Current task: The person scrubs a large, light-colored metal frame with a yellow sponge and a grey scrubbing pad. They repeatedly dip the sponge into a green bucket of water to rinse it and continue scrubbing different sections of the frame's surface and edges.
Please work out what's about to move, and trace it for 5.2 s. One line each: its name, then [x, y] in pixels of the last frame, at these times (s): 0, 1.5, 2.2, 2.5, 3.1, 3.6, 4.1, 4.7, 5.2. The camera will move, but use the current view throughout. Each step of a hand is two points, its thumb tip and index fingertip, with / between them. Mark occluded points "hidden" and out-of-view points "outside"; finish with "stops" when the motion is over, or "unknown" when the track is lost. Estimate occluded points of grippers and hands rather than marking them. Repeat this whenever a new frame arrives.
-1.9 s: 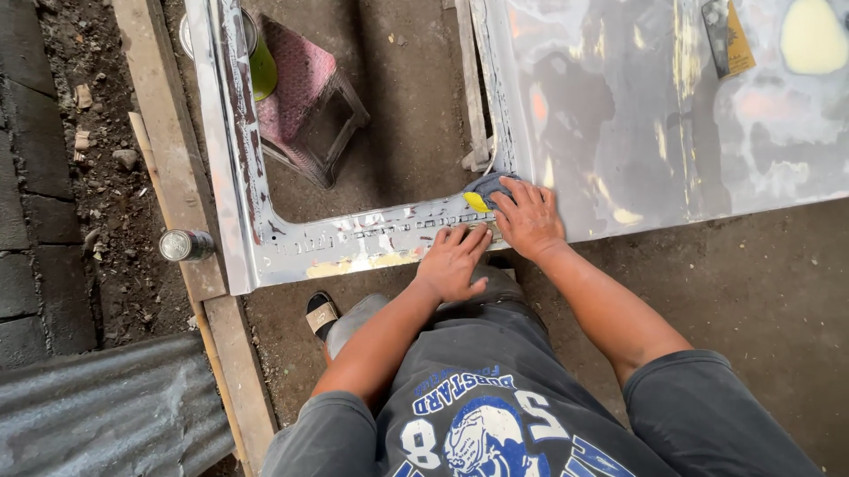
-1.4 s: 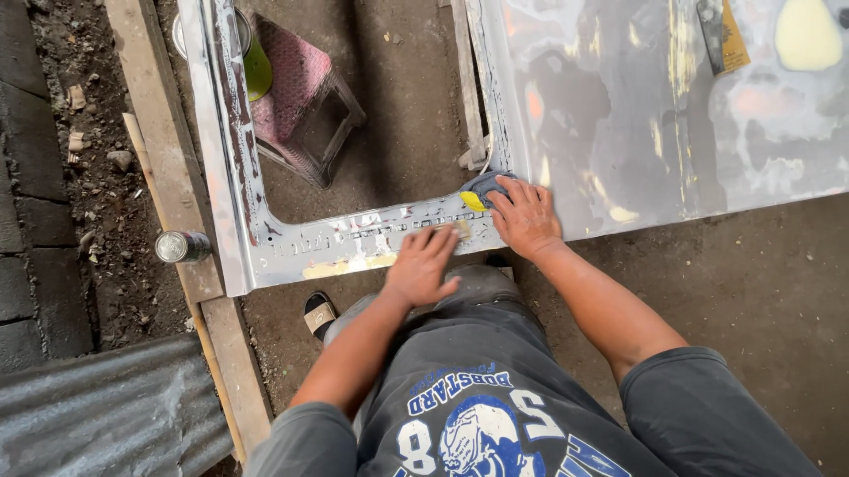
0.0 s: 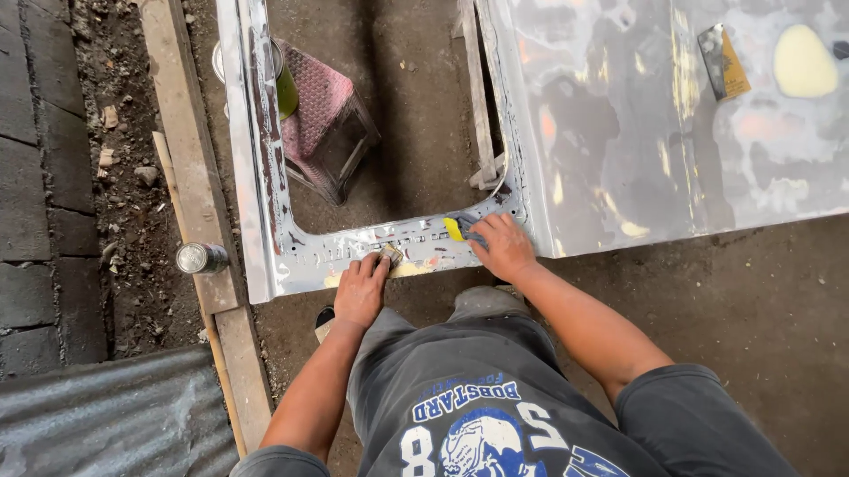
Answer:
small sanding block wrapped in grey sandpaper: [389, 256] [489, 217] [443, 224] [481, 216] [469, 220] [482, 224] [490, 224] [461, 229] [478, 227]
grey and yellow cloth: [464, 229] [511, 192] stops
left hand: [379, 283]/[386, 259] [473, 233]/[482, 215] [434, 241]/[442, 218] [461, 235]/[471, 213] [451, 234]/[462, 215] [462, 237]/[473, 219] [474, 237]/[483, 222] [440, 240]/[450, 223] [462, 245]/[471, 225]
right hand: [473, 244]/[473, 231] [508, 218]/[508, 205] stops

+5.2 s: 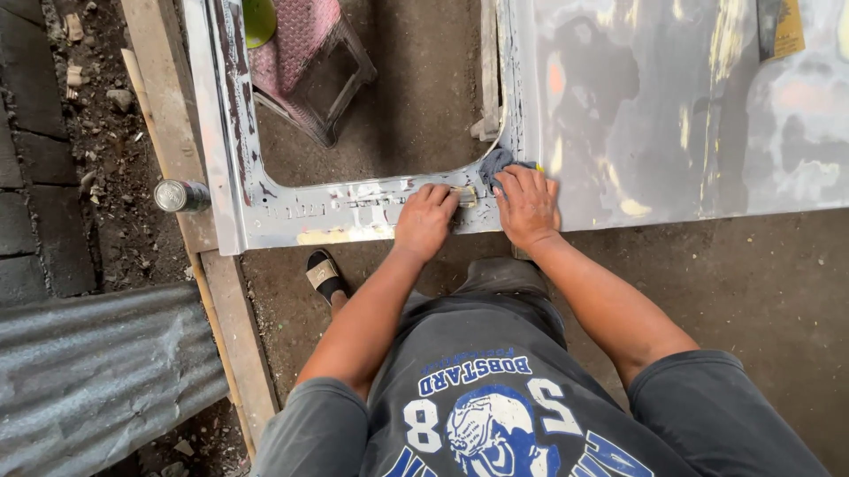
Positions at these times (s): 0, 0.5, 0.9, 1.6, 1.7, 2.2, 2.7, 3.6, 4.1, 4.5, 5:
small sanding block wrapped in grey sandpaper: [463, 196] [451, 200] [384, 219] [449, 224] [470, 229] [412, 223] [410, 222] [332, 225] [385, 222] [484, 220] [511, 218]
grey and yellow cloth: [500, 166] [496, 168] [496, 168] [492, 168] [492, 168] [494, 167] [491, 169] [424, 196] [499, 183] [513, 181] [515, 181]
left hand: [444, 215]/[456, 194] [427, 217]/[436, 197] [369, 243]/[374, 218] [428, 244]/[441, 221] [447, 245]/[458, 224] [399, 253]/[403, 220] [394, 241]/[402, 220] [325, 247]/[323, 225] [374, 249]/[375, 219] [466, 237]/[475, 218] [494, 237]/[506, 215]
right hand: [497, 194]/[496, 177] [494, 195]/[493, 178] [493, 195]/[492, 178] [491, 195]/[490, 178] [492, 196]/[490, 179] [491, 195]/[491, 177] [491, 196]/[490, 178] [431, 223]/[420, 213] [513, 201]/[513, 184] stops

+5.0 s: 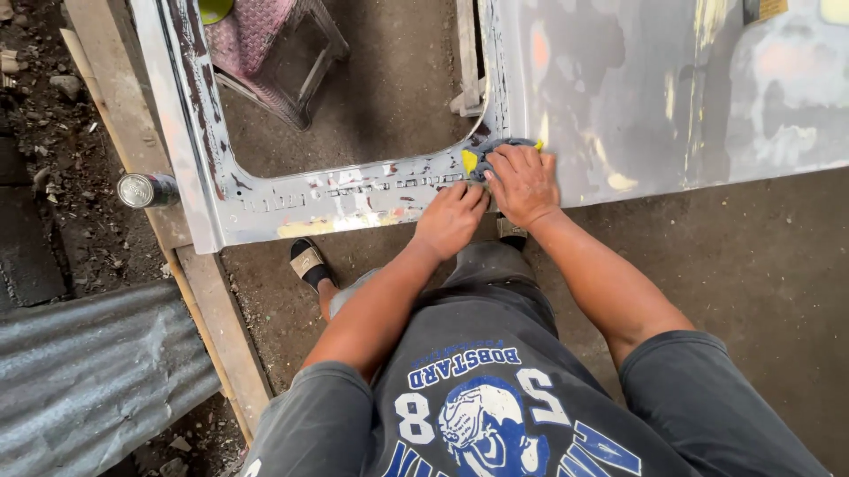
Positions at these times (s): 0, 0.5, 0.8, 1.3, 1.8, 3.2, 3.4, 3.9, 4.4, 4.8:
small sanding block wrapped in grey sandpaper: [486, 196] [485, 210] [369, 203] [356, 205] [359, 201] [483, 192] [411, 191] [434, 196] [432, 192] [385, 200]
grey and yellow cloth: [488, 156] [489, 157] [469, 164] [465, 167] [390, 203] [517, 155] [517, 154] [515, 154] [511, 154] [424, 159]
left hand: [469, 216]/[480, 193] [460, 226]/[472, 203] [360, 232]/[364, 204] [350, 230]/[348, 207] [350, 228]/[349, 205] [457, 213]/[469, 187] [393, 218]/[402, 188] [423, 222]/[432, 196] [413, 219]/[422, 194] [378, 229]/[376, 202]
right hand: [488, 176]/[489, 157] [486, 175]/[486, 158] [457, 193]/[454, 182] [471, 189]/[474, 178] [394, 231]/[398, 220] [526, 152]/[532, 138] [527, 150]/[533, 137] [525, 152]/[531, 138] [514, 148]/[516, 138] [410, 170]/[397, 156]

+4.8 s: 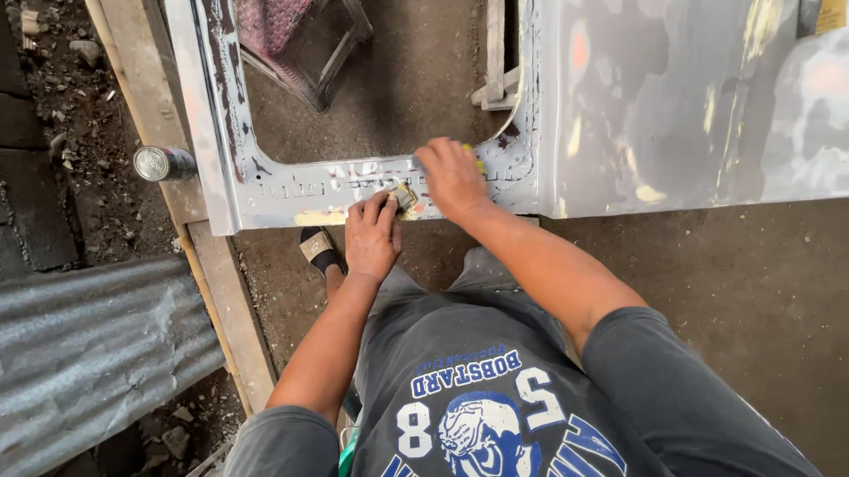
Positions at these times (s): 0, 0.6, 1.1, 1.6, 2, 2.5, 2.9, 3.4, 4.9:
small sanding block wrapped in grey sandpaper: [402, 197] [402, 201] [433, 206] [562, 193] [586, 203] [531, 266] [469, 389] outside outside
grey and yellow cloth: [444, 159] [449, 197] [548, 170] [584, 196] [624, 196] [590, 255] [503, 438] outside outside
left hand: [393, 226]/[393, 199] [391, 228]/[393, 202] [422, 227]/[425, 204] [562, 208]/[556, 192] [588, 218]/[583, 201] [530, 273]/[526, 257] [474, 395]/[464, 383] outside outside
right hand: [430, 169]/[418, 154] [438, 222]/[421, 211] [542, 185]/[547, 169] [583, 185]/[578, 177] [628, 182]/[617, 179] [602, 243]/[590, 235] [506, 430]/[488, 418] outside outside

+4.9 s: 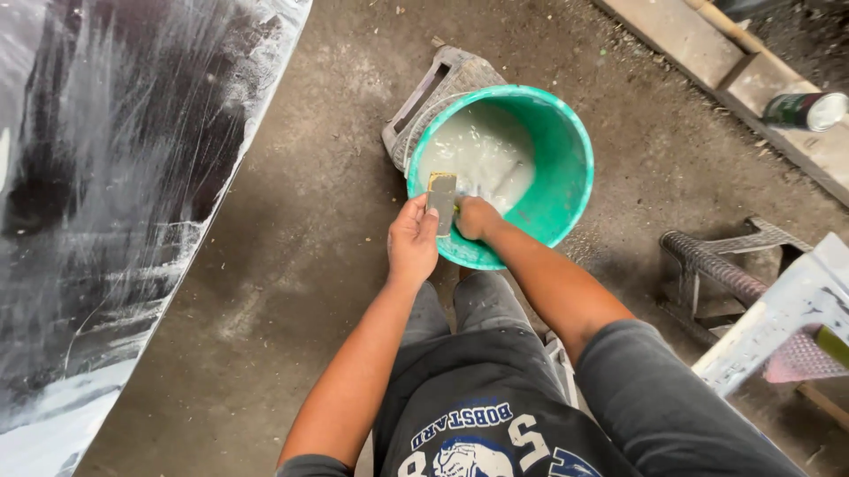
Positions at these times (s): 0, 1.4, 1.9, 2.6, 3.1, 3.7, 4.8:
small sanding block wrapped in grey sandpaper: [440, 203] [416, 227] [604, 255] outside outside outside outside
grey and yellow cloth: [459, 207] [460, 208] [614, 204] outside outside outside outside
left hand: [434, 212]/[439, 194] [412, 235]/[409, 223] [557, 220]/[561, 206] outside outside outside outside
right hand: [453, 214]/[453, 205] [467, 215]/[475, 213] [600, 222]/[652, 184] outside outside outside outside

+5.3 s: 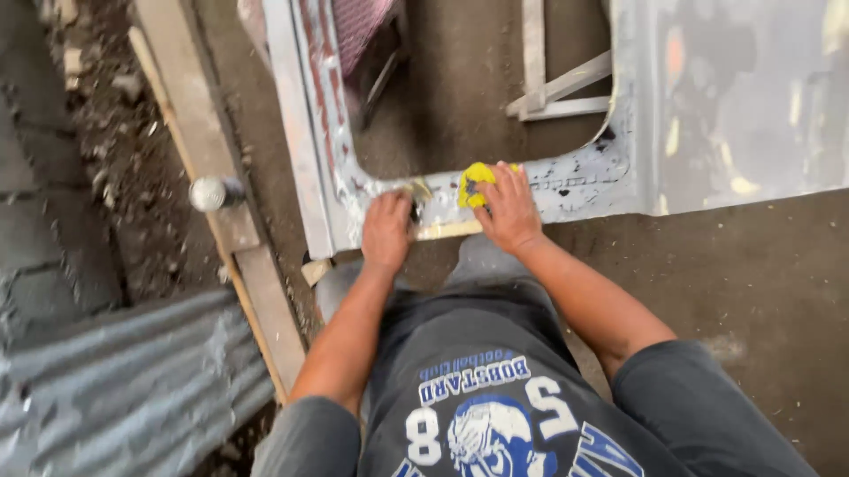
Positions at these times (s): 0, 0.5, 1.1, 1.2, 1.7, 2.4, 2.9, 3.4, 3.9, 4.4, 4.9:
small sanding block wrapped in grey sandpaper: [417, 193] [424, 200] [455, 204] [413, 203] [413, 207] [381, 194] [445, 197] [461, 207] [438, 222] [444, 231] [433, 227]
left hand: [407, 211]/[410, 190] [411, 218]/[417, 196] [440, 218]/[448, 197] [403, 220]/[409, 200] [398, 223]/[407, 201] [382, 219]/[376, 194] [425, 214]/[433, 190] [446, 221]/[458, 200] [421, 242]/[435, 218] [429, 251]/[439, 226] [421, 247]/[433, 226]

